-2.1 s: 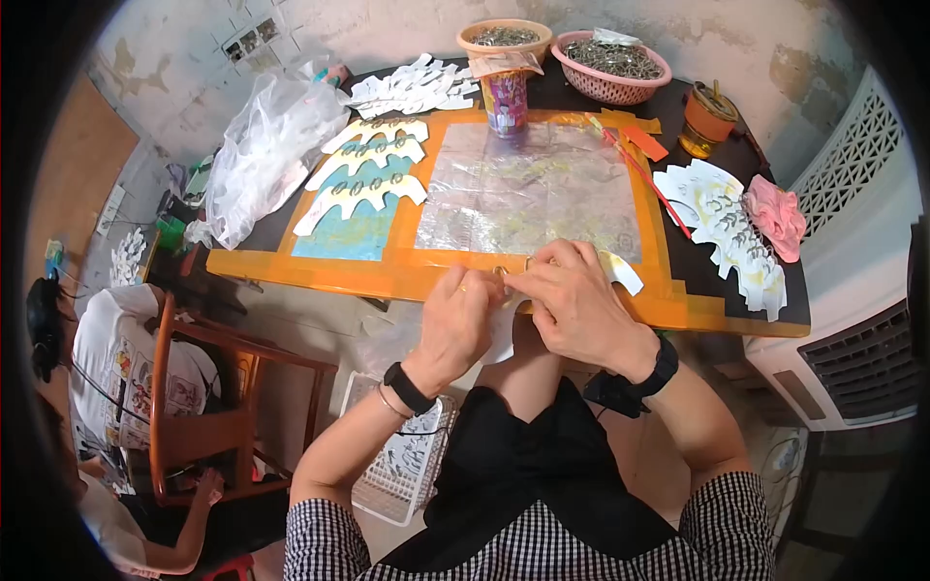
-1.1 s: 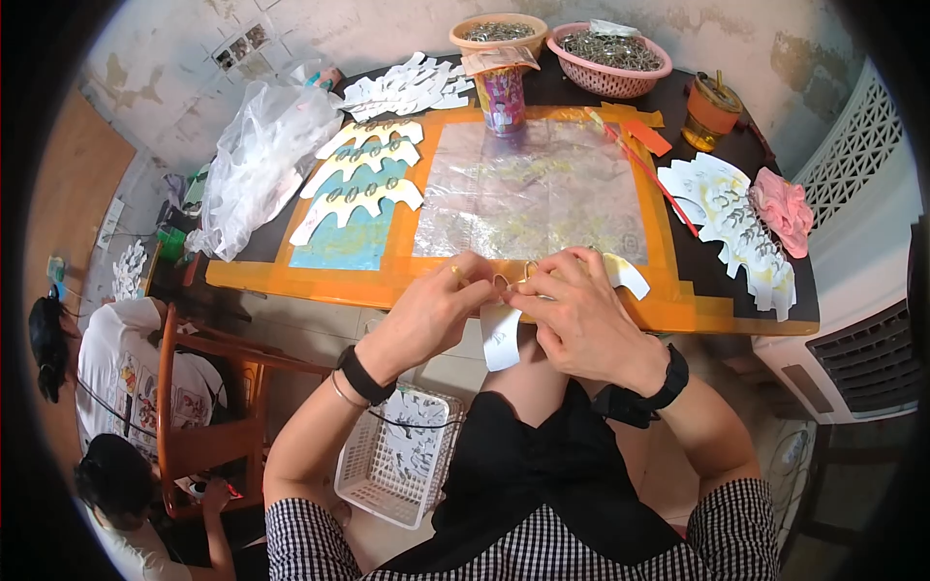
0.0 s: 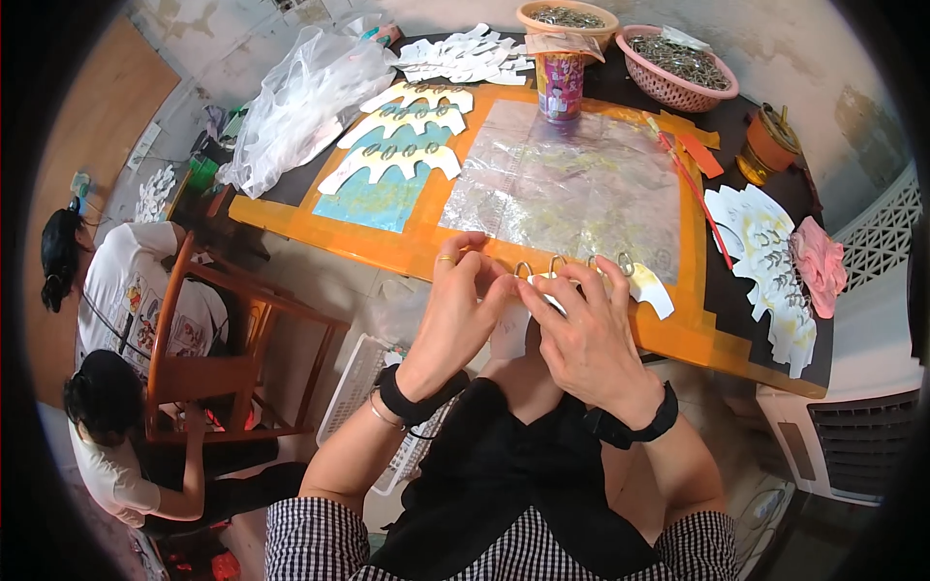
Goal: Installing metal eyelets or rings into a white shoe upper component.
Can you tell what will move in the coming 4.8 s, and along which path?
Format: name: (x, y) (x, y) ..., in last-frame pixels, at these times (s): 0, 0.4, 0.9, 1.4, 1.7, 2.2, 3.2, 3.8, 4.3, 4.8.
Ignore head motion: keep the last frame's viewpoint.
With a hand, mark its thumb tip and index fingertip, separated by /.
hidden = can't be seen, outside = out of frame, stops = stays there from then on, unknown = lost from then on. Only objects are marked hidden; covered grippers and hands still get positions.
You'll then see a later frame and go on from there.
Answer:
left hand: (505, 280)/(493, 277) (502, 283)/(495, 280) (508, 283)/(496, 283) (505, 287)/(492, 284) (505, 293)/(498, 281) (503, 290)/(512, 280) (521, 283)/(519, 273) (512, 293)/(513, 282) (505, 297)/(509, 290) (501, 310)/(510, 300)
right hand: (550, 333)/(530, 287) (551, 333)/(528, 286) (552, 334)/(530, 284) (557, 335)/(532, 285) (558, 334)/(531, 286) (559, 331)/(534, 286) (536, 290)/(540, 281) (535, 290)/(538, 289) (542, 305)/(540, 300) (546, 320)/(544, 311)

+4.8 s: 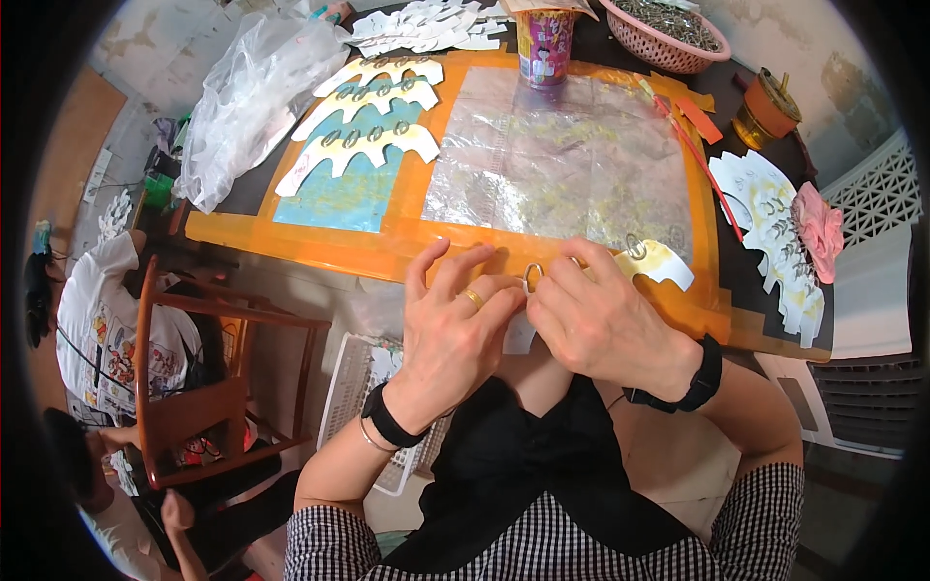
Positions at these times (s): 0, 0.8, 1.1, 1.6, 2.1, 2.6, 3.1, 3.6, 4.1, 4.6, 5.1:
white shoe upper piece with metal rings: (578, 279) (577, 291) (578, 293) (577, 293) (574, 295) (573, 287) (573, 280) (573, 296) (555, 316) (551, 303) (545, 301)
left hand: (504, 307)/(514, 296) (526, 347)/(520, 319) (531, 352)/(527, 319) (533, 354)/(533, 315) (532, 355)/(519, 316) (530, 333)/(505, 296) (522, 294)/(518, 257) (531, 294)/(515, 236) (531, 299)/(512, 301) (551, 321)/(543, 311) (419, 347)/(521, 296)
right hand: (557, 314)/(554, 305) (566, 345)/(562, 322) (571, 345)/(557, 310) (569, 344)/(559, 318) (557, 348)/(553, 321) (560, 342)/(550, 316) (564, 338)/(545, 304) (567, 297)/(573, 254) (540, 329)/(558, 317) (553, 296)/(559, 295) (567, 292)/(551, 278)

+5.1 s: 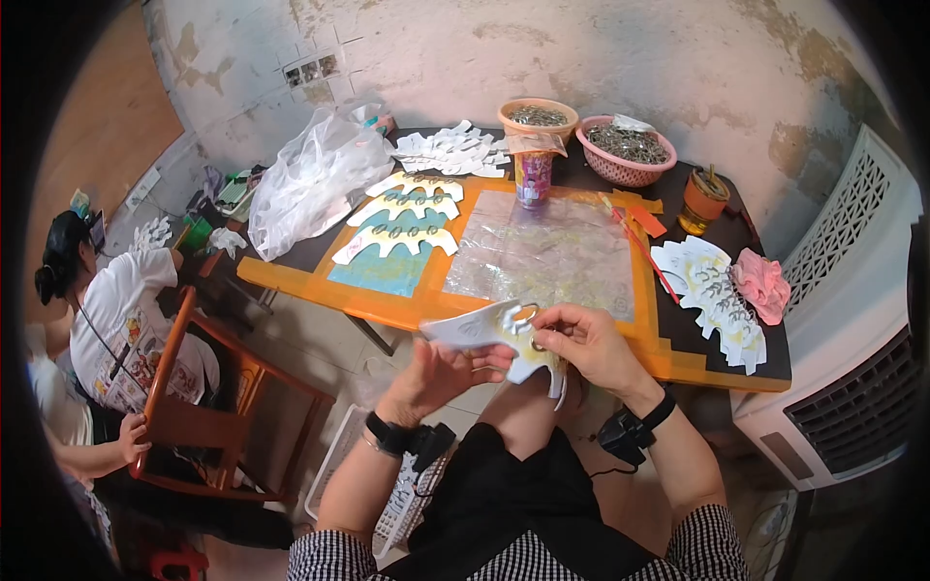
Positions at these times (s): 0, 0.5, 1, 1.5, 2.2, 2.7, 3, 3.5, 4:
white shoe upper piece with metal rings: (520, 337) (522, 347) (521, 356) (525, 354) (520, 343) (518, 339) (527, 322) (546, 326) (541, 332)
left hand: (438, 347)/(505, 336) (500, 337)/(516, 333) (500, 343)/(513, 336) (521, 360)/(511, 340) (513, 346)/(502, 332) (518, 345)/(483, 310) (514, 338)/(497, 310) (533, 340)/(544, 290) (536, 337)/(539, 322)
right hand: (537, 336)/(527, 328) (538, 333)/(529, 327) (532, 343)/(527, 342) (532, 344)/(532, 340) (531, 344)/(531, 337) (529, 345)/(525, 332) (541, 322)/(543, 315) (549, 324)/(553, 319) (549, 330)/(548, 323)

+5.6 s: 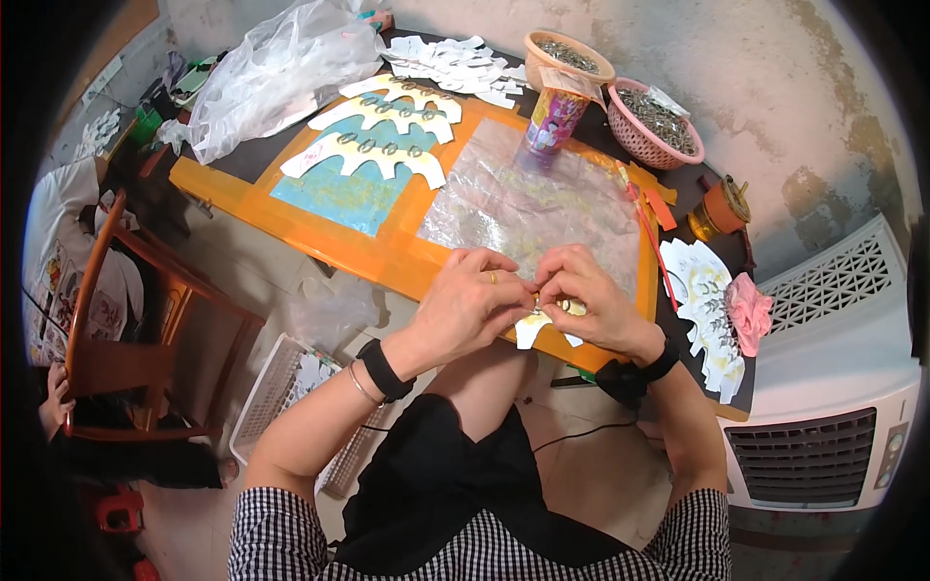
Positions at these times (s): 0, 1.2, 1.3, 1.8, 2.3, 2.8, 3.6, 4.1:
left hand: (520, 316)/(525, 302) (520, 317)/(527, 306) (520, 316)/(528, 306) (518, 322)/(523, 311) (515, 324)/(523, 312) (518, 332)/(533, 314) (511, 332)/(537, 314) (494, 314)/(520, 299)
right hand: (547, 313)/(551, 305) (554, 316)/(551, 302) (555, 317)/(552, 303) (556, 325)/(550, 309) (557, 326)/(551, 307) (562, 321)/(550, 305) (557, 318)/(542, 294) (550, 331)/(532, 311)

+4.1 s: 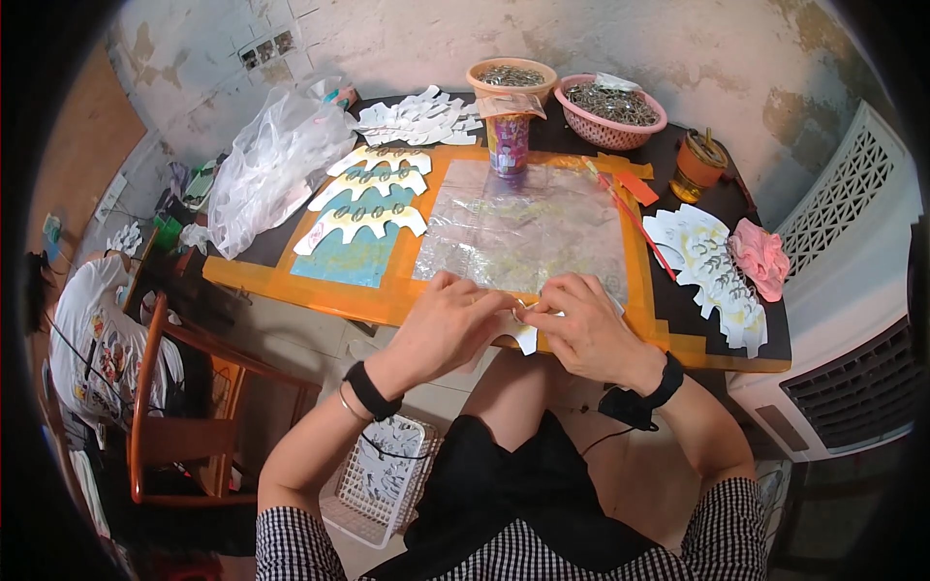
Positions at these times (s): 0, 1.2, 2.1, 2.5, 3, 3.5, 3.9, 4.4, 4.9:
left hand: (495, 329)/(513, 310) (507, 327)/(509, 313) (493, 349)/(508, 329) (487, 350)/(510, 326) (488, 352)/(508, 323) (514, 336)/(518, 318) (513, 324)/(516, 314) (516, 330)/(515, 319) (501, 345)/(514, 325)

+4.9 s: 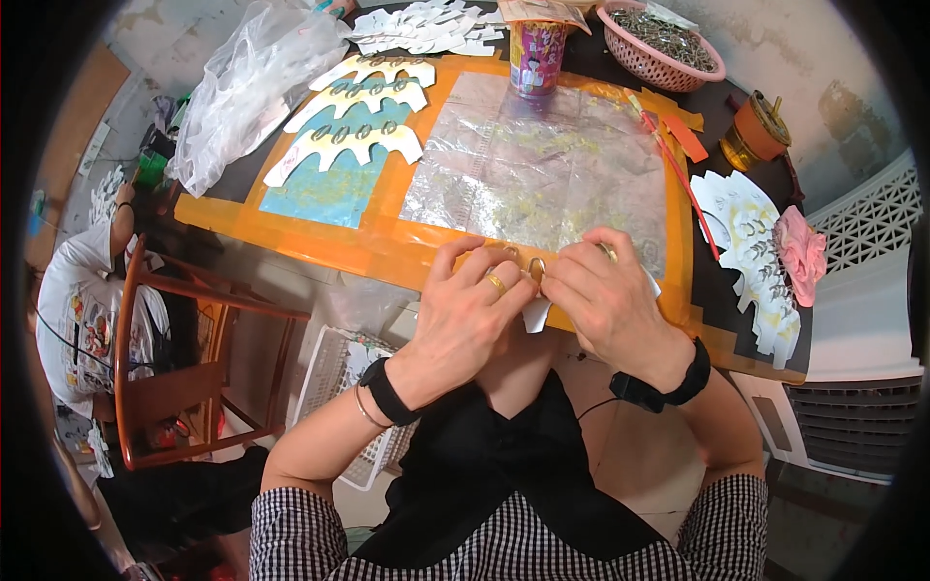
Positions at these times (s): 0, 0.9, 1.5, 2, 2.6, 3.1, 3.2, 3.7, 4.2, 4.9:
white shoe upper piece with metal rings: (545, 293) (549, 287) (547, 283) (550, 280) (544, 317) (531, 358) (540, 366) (544, 360) (546, 390) (546, 364)
left hand: (508, 307)/(525, 286) (514, 335)/(533, 301) (517, 336)/(539, 302) (524, 335)/(540, 294) (489, 338)/(424, 276) (529, 346)/(522, 307) (541, 359)/(538, 322) (546, 361)/(547, 330) (542, 370)/(561, 360) (545, 369)/(559, 352)
right hand: (559, 300)/(561, 296) (570, 328)/(557, 296) (583, 308)/(574, 271) (550, 289)/(555, 262) (565, 334)/(582, 309) (554, 379)/(570, 350) (557, 375)/(567, 352) (562, 364)/(565, 368) (578, 368)/(564, 383) (565, 336)/(550, 348)

